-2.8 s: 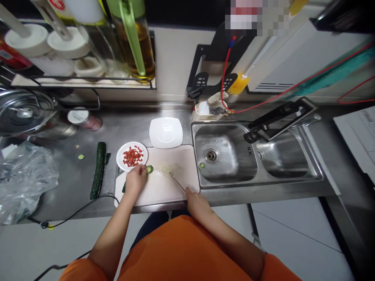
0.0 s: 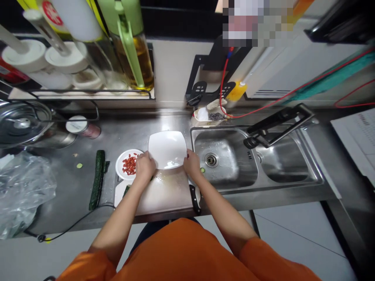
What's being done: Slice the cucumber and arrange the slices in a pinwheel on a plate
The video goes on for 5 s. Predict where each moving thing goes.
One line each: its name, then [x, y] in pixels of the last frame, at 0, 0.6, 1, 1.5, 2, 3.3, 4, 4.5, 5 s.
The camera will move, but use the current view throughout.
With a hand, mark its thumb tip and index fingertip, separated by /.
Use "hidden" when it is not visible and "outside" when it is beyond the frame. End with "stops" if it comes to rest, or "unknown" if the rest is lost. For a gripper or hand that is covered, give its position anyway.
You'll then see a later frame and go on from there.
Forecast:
white square plate: [168, 150] [170, 169] stops
bunch of thin cucumber slices: hidden hidden hidden [148, 177] [148, 177] [167, 173] [169, 163] [168, 156] [168, 155]
left hand: [149, 159]/[150, 157] [152, 179]/[152, 177] [152, 179]/[152, 177] [145, 181]/[145, 174] [146, 180]/[145, 176] [167, 165]/[167, 174] [168, 162]/[167, 160] [164, 155]/[165, 154] [164, 154]/[164, 153]

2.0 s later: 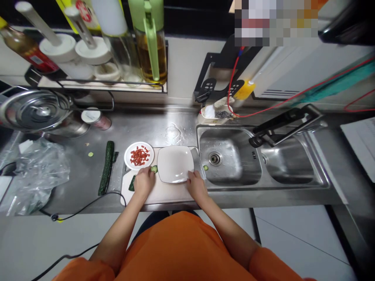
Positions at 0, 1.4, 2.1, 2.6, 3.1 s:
bunch of thin cucumber slices: [154, 169] [173, 165] [175, 157] [174, 151] [174, 150]
left hand: [152, 172]/[151, 168] [173, 158]/[172, 167] [175, 155]/[173, 154] [171, 149]/[172, 149] [171, 148]/[171, 147]
right hand: [190, 179]/[188, 175] [178, 164]/[176, 165] [179, 160]/[177, 160] [178, 153]/[177, 156] [178, 153]/[178, 154]

